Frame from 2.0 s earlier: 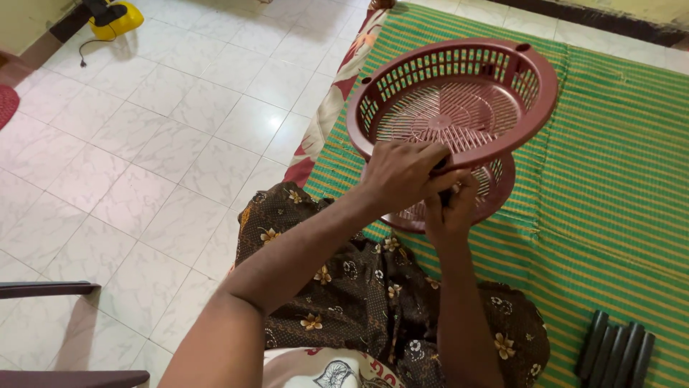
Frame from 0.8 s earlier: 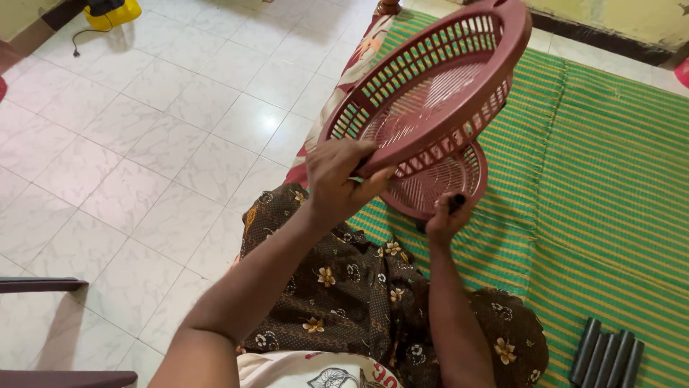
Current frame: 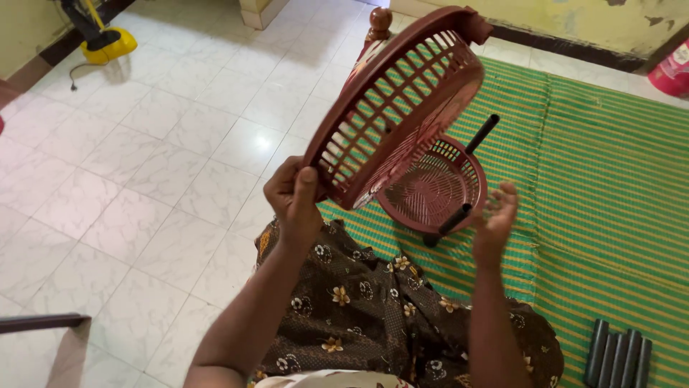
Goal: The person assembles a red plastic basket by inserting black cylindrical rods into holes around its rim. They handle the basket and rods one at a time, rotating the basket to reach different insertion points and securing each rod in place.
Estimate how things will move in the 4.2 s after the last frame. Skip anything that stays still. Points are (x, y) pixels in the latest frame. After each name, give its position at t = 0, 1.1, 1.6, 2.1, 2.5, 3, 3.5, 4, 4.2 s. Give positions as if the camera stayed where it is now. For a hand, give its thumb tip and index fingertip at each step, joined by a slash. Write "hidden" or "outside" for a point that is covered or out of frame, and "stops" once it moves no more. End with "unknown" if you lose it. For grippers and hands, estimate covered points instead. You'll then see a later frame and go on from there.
red plastic basket: (396, 110) (683, 340) outside outside outside hidden hidden hidden hidden
red plastic basket with black legs: (431, 188) (431, 188) (431, 188) (431, 188) (431, 188) (431, 188) (434, 196) (413, 171) (407, 149)
black cylindrical rod: hidden (397, 143) (397, 143) (397, 143) (397, 143) (397, 143) (404, 145) (403, 159) (420, 184)
left hand: (307, 171)/(321, 165) (562, 246)/(578, 257) (638, 342)/(629, 324) (600, 321)/(598, 312) (527, 256)/(535, 253) (371, 201)/(362, 195) (402, 206)/(390, 198) (372, 173)/(365, 182) (378, 175)/(358, 189)
right hand: (474, 202)/(501, 182) outside outside outside outside (466, 242)/(500, 212) (496, 223)/(490, 233) (504, 241)/(485, 253) (510, 223)/(485, 216)

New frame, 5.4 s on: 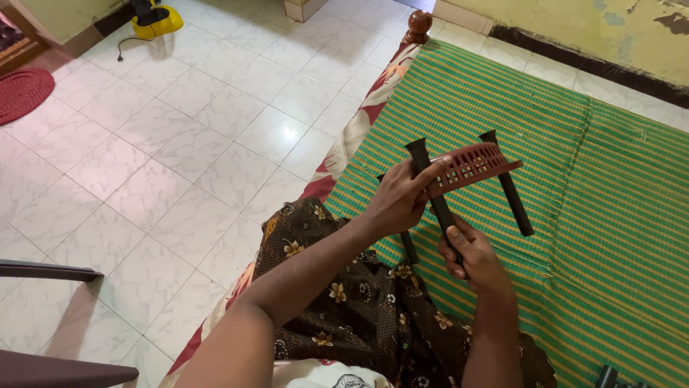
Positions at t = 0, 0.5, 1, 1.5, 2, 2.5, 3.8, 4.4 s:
red plastic basket with black legs: (463, 172) (458, 163) (426, 160) (428, 156) (427, 154) (420, 150) stops
black cylindrical rod: (448, 224) (423, 226) (388, 220) (394, 214) (395, 213) (397, 210) (395, 213) (401, 205)
left hand: (424, 195)/(446, 161) (416, 193)/(412, 172) (385, 180)/(380, 170) (393, 185)/(384, 167) (395, 187)/(382, 168) (395, 184)/(382, 165) (389, 178)/(377, 159) (390, 178)/(378, 158)
right hand: (453, 226)/(438, 208) (421, 229)/(417, 212) (394, 221)/(386, 208) (397, 219)/(400, 240) (391, 219)/(395, 219) (394, 220)/(412, 207) (408, 216)/(391, 220) (403, 215)/(412, 208)

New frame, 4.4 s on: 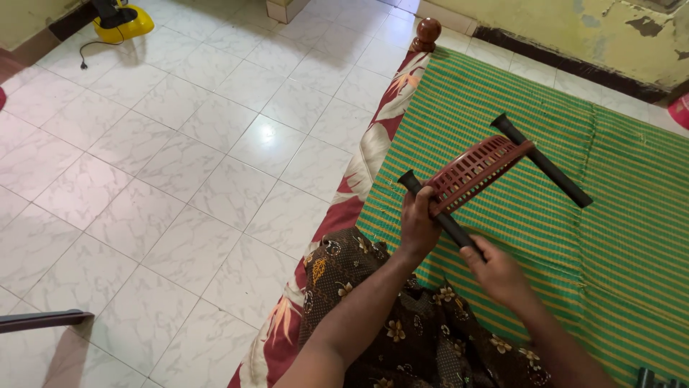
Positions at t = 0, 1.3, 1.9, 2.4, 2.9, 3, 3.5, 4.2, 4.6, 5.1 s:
red plastic basket with black legs: (479, 175) (483, 177) (502, 183) (489, 181) (472, 182) (473, 182) (462, 173) (457, 173) (457, 176) (458, 180)
black cylindrical rod: (460, 237) (506, 223) (529, 242) (481, 243) (458, 235) (457, 233) (462, 228) (460, 227) (462, 228) (465, 235)
left hand: (442, 207)/(434, 189) outside (496, 258)/(487, 185) (452, 216)/(447, 174) (451, 216)/(426, 181) (449, 215)/(426, 182) (441, 210)/(416, 179) (427, 205)/(412, 179) stops
right hand: (463, 247)/(464, 236) (499, 242)/(511, 217) (523, 263)/(530, 234) (479, 260)/(487, 232) (464, 242)/(456, 231) (460, 247)/(459, 230) (486, 245)/(478, 233) (485, 249)/(489, 233) (487, 247)/(489, 235) (479, 253)/(487, 237)

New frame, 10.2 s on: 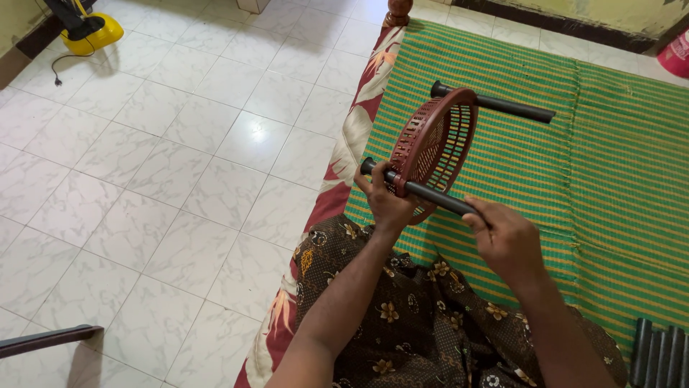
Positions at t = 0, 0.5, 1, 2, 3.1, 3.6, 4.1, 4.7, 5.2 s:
red plastic basket with black legs: (435, 151) (432, 149) (433, 151) (433, 150) (433, 151) (449, 151) (464, 150) (425, 144) (432, 139)
black cylindrical rod: (442, 200) (443, 200) (443, 201) (442, 202) (446, 207) (458, 211) (423, 242) (406, 231) (453, 235)
left hand: (403, 177)/(389, 161) (402, 177)/(387, 160) (403, 178)/(388, 161) (404, 181)/(387, 162) (409, 183)/(390, 164) (423, 186)/(399, 163) (427, 183)/(414, 157) (393, 192)/(382, 166) (398, 189)/(385, 163)
right hand: (462, 215)/(467, 194) (462, 216)/(469, 190) (464, 215)/(468, 195) (461, 220)/(464, 198) (460, 228)/(467, 203) (475, 231)/(480, 213) (508, 228)/(509, 219) (423, 247)/(421, 231) (460, 252)/(460, 235)

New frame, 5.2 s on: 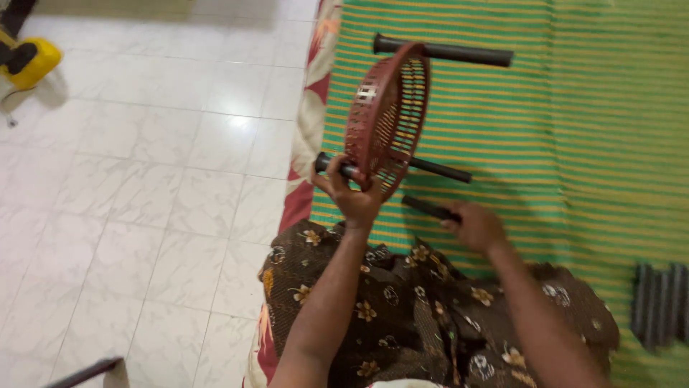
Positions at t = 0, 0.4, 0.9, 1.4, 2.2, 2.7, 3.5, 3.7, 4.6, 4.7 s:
red plastic basket with black legs: (388, 119) (417, 119) (452, 121) (439, 125) (412, 155) (468, 108) (462, 116) (466, 130) (443, 142) (444, 140)
black cylindrical rod: (431, 210) (565, 204) (616, 274) stops
left hand: (363, 176)/(343, 153) (375, 177)/(360, 155) (404, 173)/(397, 153) (386, 175)/(381, 153) (353, 197)/(341, 175) (372, 183)/(345, 142) (437, 136)/(445, 87) (437, 143)/(451, 103) (419, 148)/(422, 125) (420, 148)/(423, 124)
right hand: (441, 224)/(440, 206) (556, 224)/(567, 210) (672, 264)/outside outside (557, 169)/(503, 171) (545, 181)/(514, 154) (470, 192)/(445, 168) (476, 183)/(437, 176) (438, 188)/(420, 185) (430, 192)/(423, 185)

